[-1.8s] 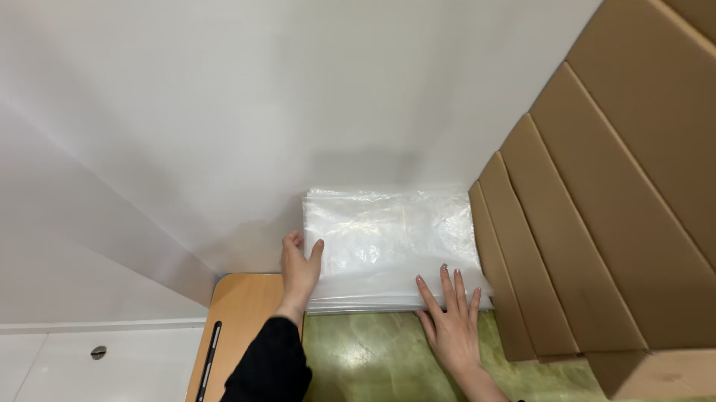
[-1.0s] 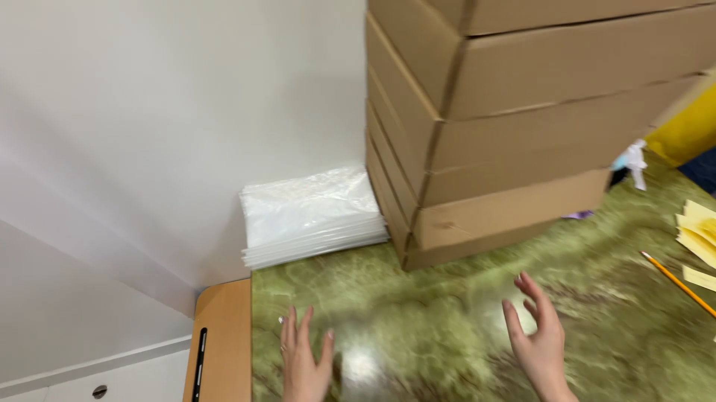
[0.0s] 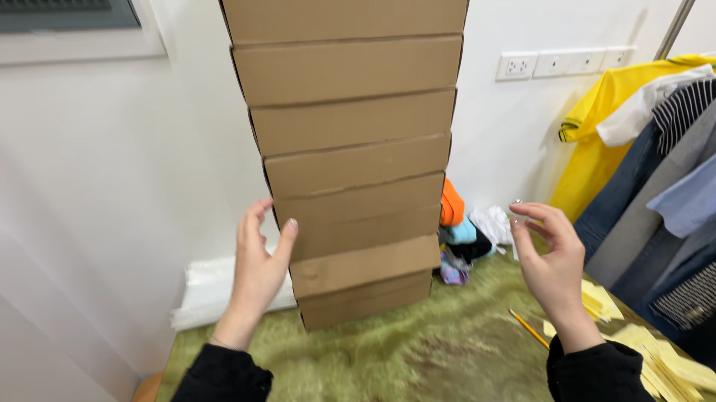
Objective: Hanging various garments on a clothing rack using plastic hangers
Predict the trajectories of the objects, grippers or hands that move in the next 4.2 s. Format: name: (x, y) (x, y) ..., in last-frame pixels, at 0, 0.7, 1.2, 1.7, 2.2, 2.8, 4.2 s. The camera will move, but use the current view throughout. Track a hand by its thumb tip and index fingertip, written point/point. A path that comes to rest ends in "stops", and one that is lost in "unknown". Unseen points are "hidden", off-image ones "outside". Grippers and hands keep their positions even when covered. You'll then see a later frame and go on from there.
orange T-shirt with white collar: (451, 204) (451, 204) (451, 204) (443, 195) (583, 222) outside outside
left hand: (293, 223)/(271, 201) (270, 84)/(224, 70) (440, 268)/(436, 255) (453, 289)/(452, 282) (516, 264)/(516, 256) outside outside
right hand: (514, 221)/(513, 208) (490, 126)/(491, 117) (463, 222)/(477, 210) (437, 221)/(453, 212) (596, 250)/(595, 221) outside outside

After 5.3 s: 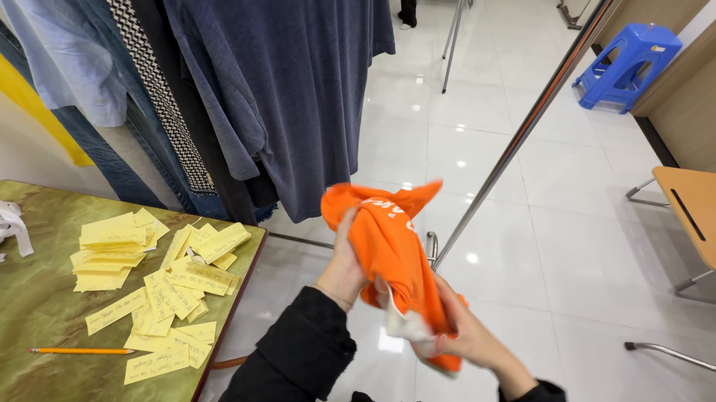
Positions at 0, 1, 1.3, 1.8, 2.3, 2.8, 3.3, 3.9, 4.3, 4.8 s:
orange T-shirt with white collar: (394, 257) (392, 258) (393, 165) (297, 91) (299, 46) (320, 111) (309, 170) (343, 231) (351, 211) (349, 237)
green plastic hanger: hidden outside outside outside outside (367, 14) (389, 195) (410, 214) (472, 172) (394, 172)
left hand: (365, 204)/(364, 202) (380, 245)/(358, 204) (363, 197)/(367, 173) (284, 72)/(293, 77) outside (289, 35)/(304, 29) (324, 115)/(326, 113) (343, 166)/(336, 147) (390, 165)/(356, 171) (331, 183)/(307, 183)
right hand: (433, 343)/(420, 270) (373, 230)/(366, 242) (394, 132)/(403, 152) outside outside (401, 118)/(396, 80) (419, 277)/(417, 239) (448, 273)/(446, 253) (471, 292)/(475, 273) (531, 237)/(539, 243)

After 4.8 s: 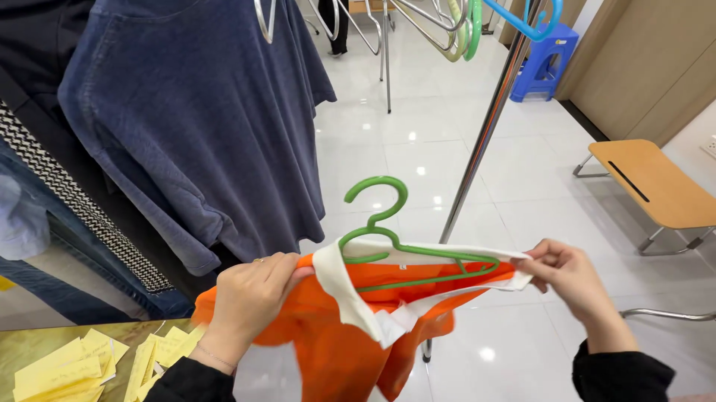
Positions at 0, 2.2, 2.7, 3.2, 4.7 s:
orange T-shirt with white collar: (347, 324) (260, 74) (273, 85) (238, 163) (238, 163)
green plastic hanger: (378, 251) outside outside hidden hidden
right hand: (517, 262)/(527, 266) (199, 4)/outside (242, 146)/(247, 122) (249, 287)/(244, 289) outside

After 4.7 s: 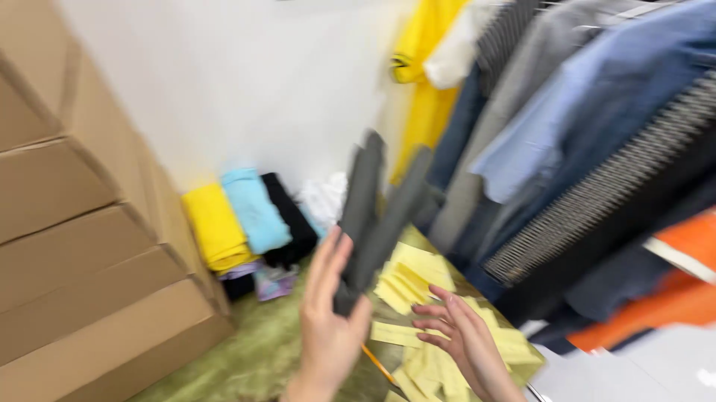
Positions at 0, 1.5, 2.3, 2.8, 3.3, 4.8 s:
dark gray T-shirt: (375, 223) outside outside outside outside outside
left hand: (357, 295)/(349, 241) outside outside outside outside outside
right hand: (454, 300)/(430, 290) outside outside outside outside outside

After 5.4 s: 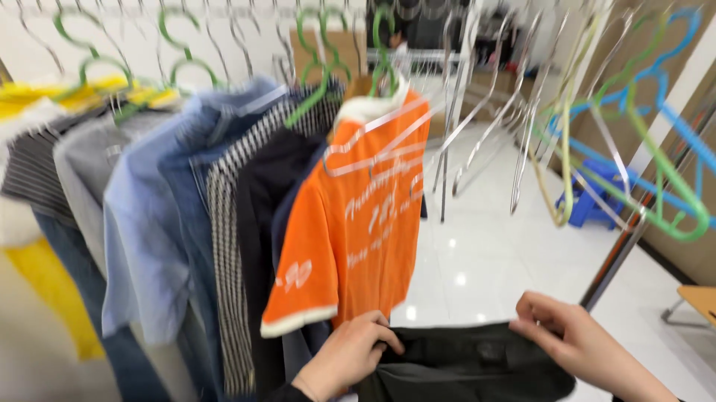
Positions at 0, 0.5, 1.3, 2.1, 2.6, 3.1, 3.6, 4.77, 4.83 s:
dark gray T-shirt: (464, 363) (378, 287) (387, 269) (386, 357) (440, 361) outside outside outside outside
silver wire hanger: (386, 134) (386, 134) (452, 111) (509, 401) outside outside outside outside outside
left hand: (379, 346)/(400, 348) (362, 250)/(370, 255) (364, 247)/(371, 249) (375, 271)/(384, 263) (481, 393)/(496, 377) outside (532, 399)/(494, 391) outside/(486, 398) outside/(484, 391)
right hand: (510, 323)/(528, 334) (392, 102)/(417, 83) (443, 140)/(443, 121) outside outside outside outside outside outside

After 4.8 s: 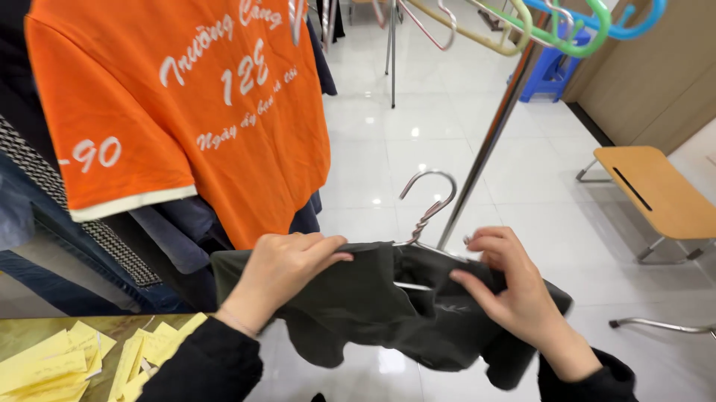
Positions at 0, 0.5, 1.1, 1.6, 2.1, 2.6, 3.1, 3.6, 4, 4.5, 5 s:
dark gray T-shirt: (392, 307) (384, 251) (283, 83) (259, 72) (248, 79) (249, 65) (242, 104) stops
silver wire hanger: (412, 251) (440, 223) outside outside outside outside hidden hidden hidden hidden hidden
light blue folded garment: hidden hidden hidden hidden hidden hidden outside outside outside outside (214, 339)
left hand: (349, 254)/(338, 243) (298, 188)/(292, 165) (287, 79)/(300, 69) (226, 19)/(257, 23) outside (217, 90)/(248, 79) (252, 318)/(248, 302) outside outside outside (124, 397)/(108, 366)
right hand: (462, 272)/(467, 252) (502, 250)/(495, 257) (249, 97)/(245, 67) outside outside (217, 47)/(225, 18) (279, 256)/(274, 252) (73, 356)/(69, 359) (45, 373)/(46, 373) (71, 348)/(73, 350) (229, 358)/(207, 309)

